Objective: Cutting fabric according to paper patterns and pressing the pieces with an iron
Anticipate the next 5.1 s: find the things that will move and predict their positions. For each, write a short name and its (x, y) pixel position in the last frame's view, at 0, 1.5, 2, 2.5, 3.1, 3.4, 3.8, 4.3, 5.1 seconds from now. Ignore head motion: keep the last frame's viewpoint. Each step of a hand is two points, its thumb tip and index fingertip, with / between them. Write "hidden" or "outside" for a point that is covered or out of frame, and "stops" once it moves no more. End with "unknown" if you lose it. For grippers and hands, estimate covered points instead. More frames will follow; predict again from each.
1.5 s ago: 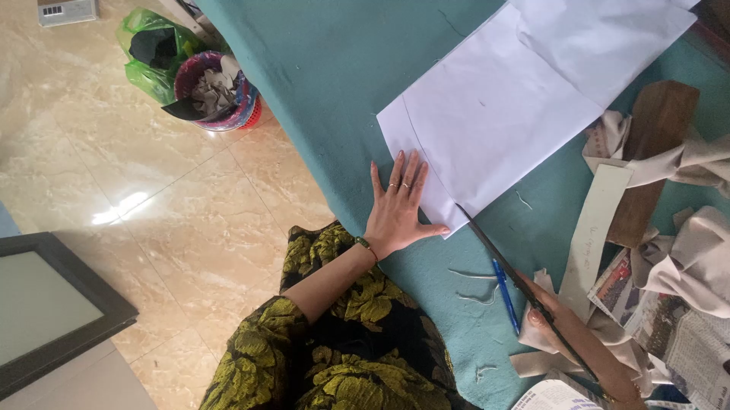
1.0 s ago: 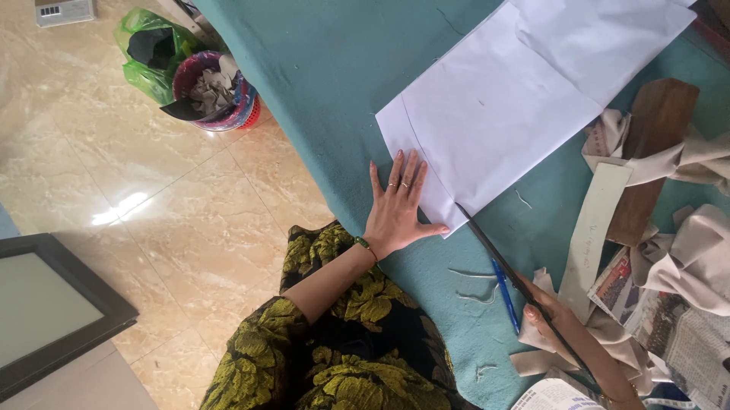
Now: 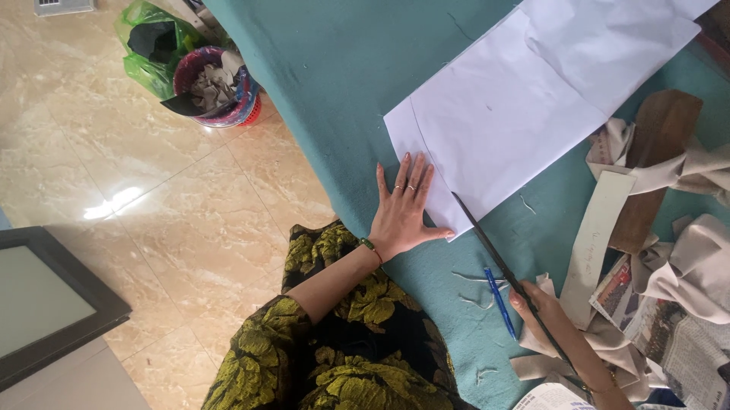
large black tailor's scissors: (514, 282) (492, 259) (484, 251) (484, 250) (483, 249) (475, 234) (475, 233) (471, 230) (466, 218)
left hand: (456, 233)/(431, 163) (455, 234)/(424, 160) (454, 234)/(421, 161) (454, 235)/(422, 161) (413, 159)/(399, 116) stops
right hand: (512, 296)/(512, 306) (490, 268)/(498, 281) (478, 261)/(480, 275) (478, 258)/(486, 274) (478, 262)/(484, 279) (470, 249)/(475, 267) (473, 244)/(475, 261) (463, 241)/(466, 258) (455, 226)/(460, 243)

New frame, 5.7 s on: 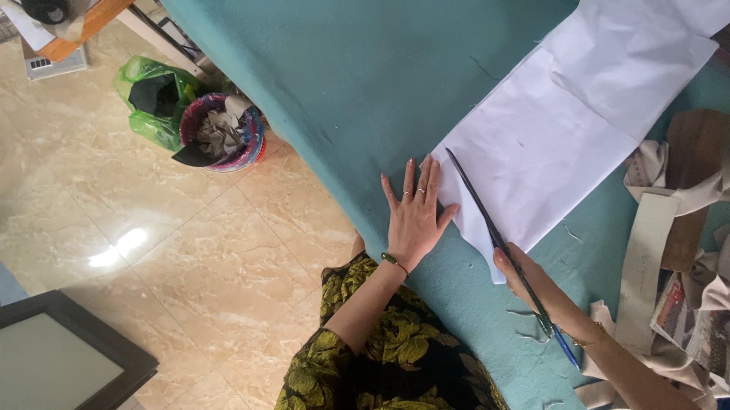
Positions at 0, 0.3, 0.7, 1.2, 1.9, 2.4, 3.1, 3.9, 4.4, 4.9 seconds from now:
large black tailor's scissors: (500, 241) (498, 241) (495, 240) (492, 234) (520, 235) (558, 320) (492, 338) (373, 255) (361, 213) (361, 203)
curved white collar strip: hidden hidden (463, 213) (463, 213) (463, 213) (462, 210) (374, 158) (325, 111) (321, 108) (320, 107)
left hand: (457, 205)/(437, 162) (457, 205)/(436, 162) (457, 204)/(435, 162) (457, 205)/(436, 161) (456, 209)/(436, 164) (503, 286)/(466, 255) (326, 181)/(321, 165) (334, 128)/(340, 114) (359, 136)/(356, 127) (356, 133)/(355, 126)
right hand: (491, 249)/(495, 265) (491, 245)/(495, 266) (487, 247)/(491, 268) (480, 237)/(488, 254) (509, 252)/(508, 251) (548, 339)/(528, 335) (493, 349)/(472, 340) (378, 256)/(362, 248) (351, 219)/(343, 221) (356, 205)/(342, 223)

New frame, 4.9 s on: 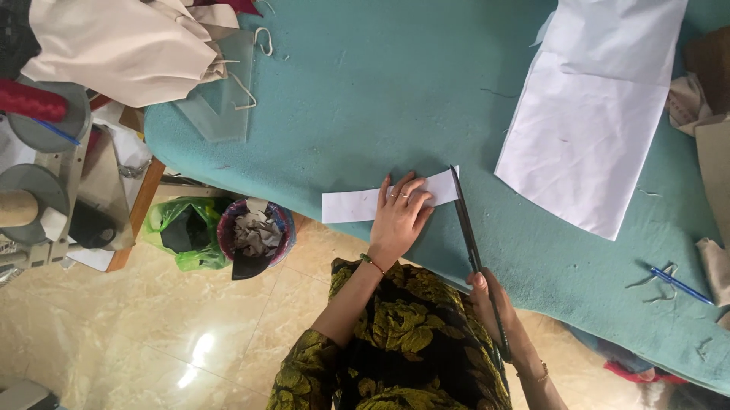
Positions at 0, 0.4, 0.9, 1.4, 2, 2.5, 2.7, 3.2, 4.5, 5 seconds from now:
large black tailor's scissors: (477, 268) (486, 267) (622, 250) (687, 171) (678, 161) stops
small white triangular offcut: hidden (465, 174) (465, 174) (461, 170) (522, 181) (521, 200) (518, 203) (525, 202) (202, 259) hidden
left hand: (431, 205)/(427, 200) (434, 206)/(429, 201) (443, 205)/(438, 193) (464, 182)/(463, 183) (527, 193)/(524, 191) (537, 219)/(532, 206) (531, 220)/(535, 217) (535, 214)/(537, 201) (210, 253)/(192, 252) (445, 164)/(437, 134)
right hand: (477, 274)/(463, 290) (487, 277)/(473, 288) (602, 259)/(621, 260) (679, 204)/(721, 176) (699, 103)/(702, 92) (680, 78)/(680, 70) (685, 71)/(690, 69) (559, 214)/(555, 211) (505, 198)/(505, 185) (629, 177)/(653, 166)

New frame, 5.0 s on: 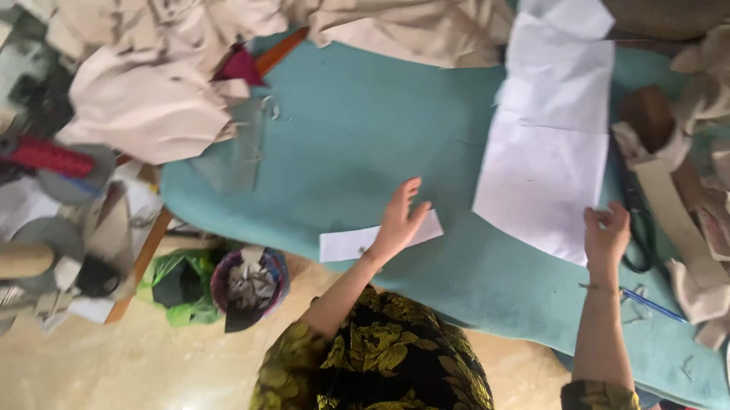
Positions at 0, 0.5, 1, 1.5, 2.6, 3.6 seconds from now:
large white interfacing sheet: (547, 134) (551, 160) (556, 178) (538, 173) (564, 288) (130, 319)
left hand: (429, 205)/(420, 180) (497, 198)/(482, 193) (507, 169)/(520, 171) (505, 167)/(473, 152) (549, 323)/(564, 322) (167, 316)/(178, 317)
right hand: (590, 211)/(608, 202) (580, 245)/(578, 232) (701, 202)/(676, 195) (584, 175)/(604, 161) (605, 249)/(581, 242) (381, 264)/(375, 252)

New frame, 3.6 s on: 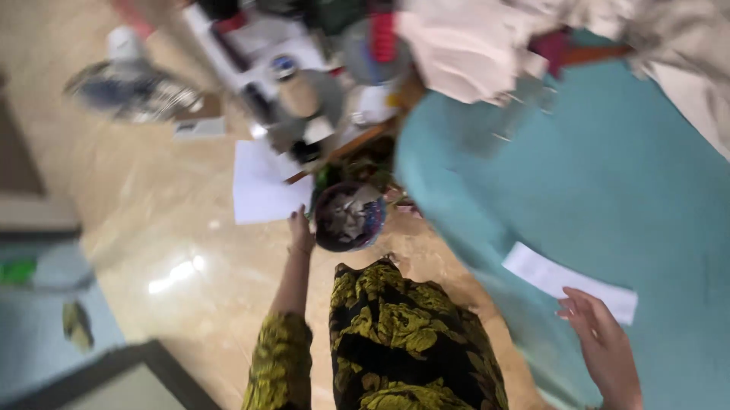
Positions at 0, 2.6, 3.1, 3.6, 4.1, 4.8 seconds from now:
large white interfacing sheet: (268, 182) (316, 175) stops
curved white collar strip: (568, 285) (568, 285) (563, 288) (610, 265) outside outside
large beige fabric piece: (690, 68) (690, 68) (690, 68) (690, 68) (719, 95) outside
left hand: (304, 202)/(308, 208) (670, 358)/(685, 343) (558, 288)/(558, 269) (620, 233)/(623, 228) (679, 102)/(697, 77) outside
right hand: (573, 310)/(565, 293) outside (643, 327)/(656, 305) (624, 286)/(619, 277) outside outside

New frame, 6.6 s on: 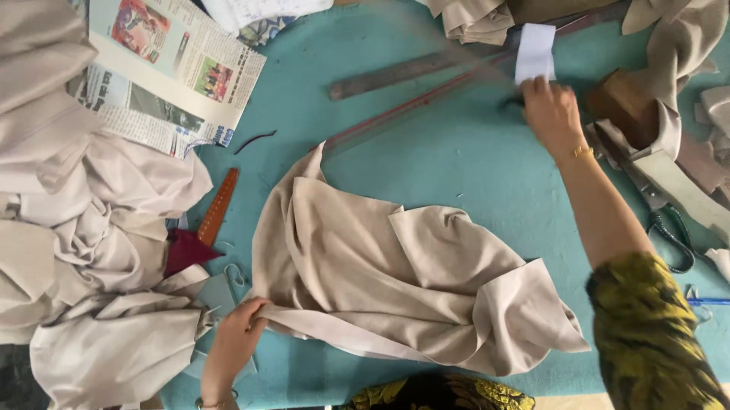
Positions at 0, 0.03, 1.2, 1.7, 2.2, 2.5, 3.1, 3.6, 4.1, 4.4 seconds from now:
large beige fabric piece: (399, 279) (399, 278) (422, 181) (386, 362) (439, 196) (441, 189) (440, 187) (438, 191) (437, 197) (437, 197)
clear ruler with red markings: (462, 55) (475, 50) (477, 77) (477, 77) hidden hidden hidden hidden hidden hidden
small black fabric scrap: (517, 100) (518, 91) (494, 111) (494, 111) hidden hidden hidden hidden hidden hidden
left hand: (262, 319)/(273, 306) (262, 321)/(272, 307) (169, 132)/(167, 131) (126, 408)/(166, 392) (237, 94)/(240, 100) (260, 130)/(243, 112) (266, 284)/(249, 286) (224, 280)/(216, 283) (298, 265)/(276, 255) (404, 252)/(390, 221)
right hand: (533, 107)/(529, 97) (539, 94)/(535, 88) (631, 144)/(646, 115) unknown

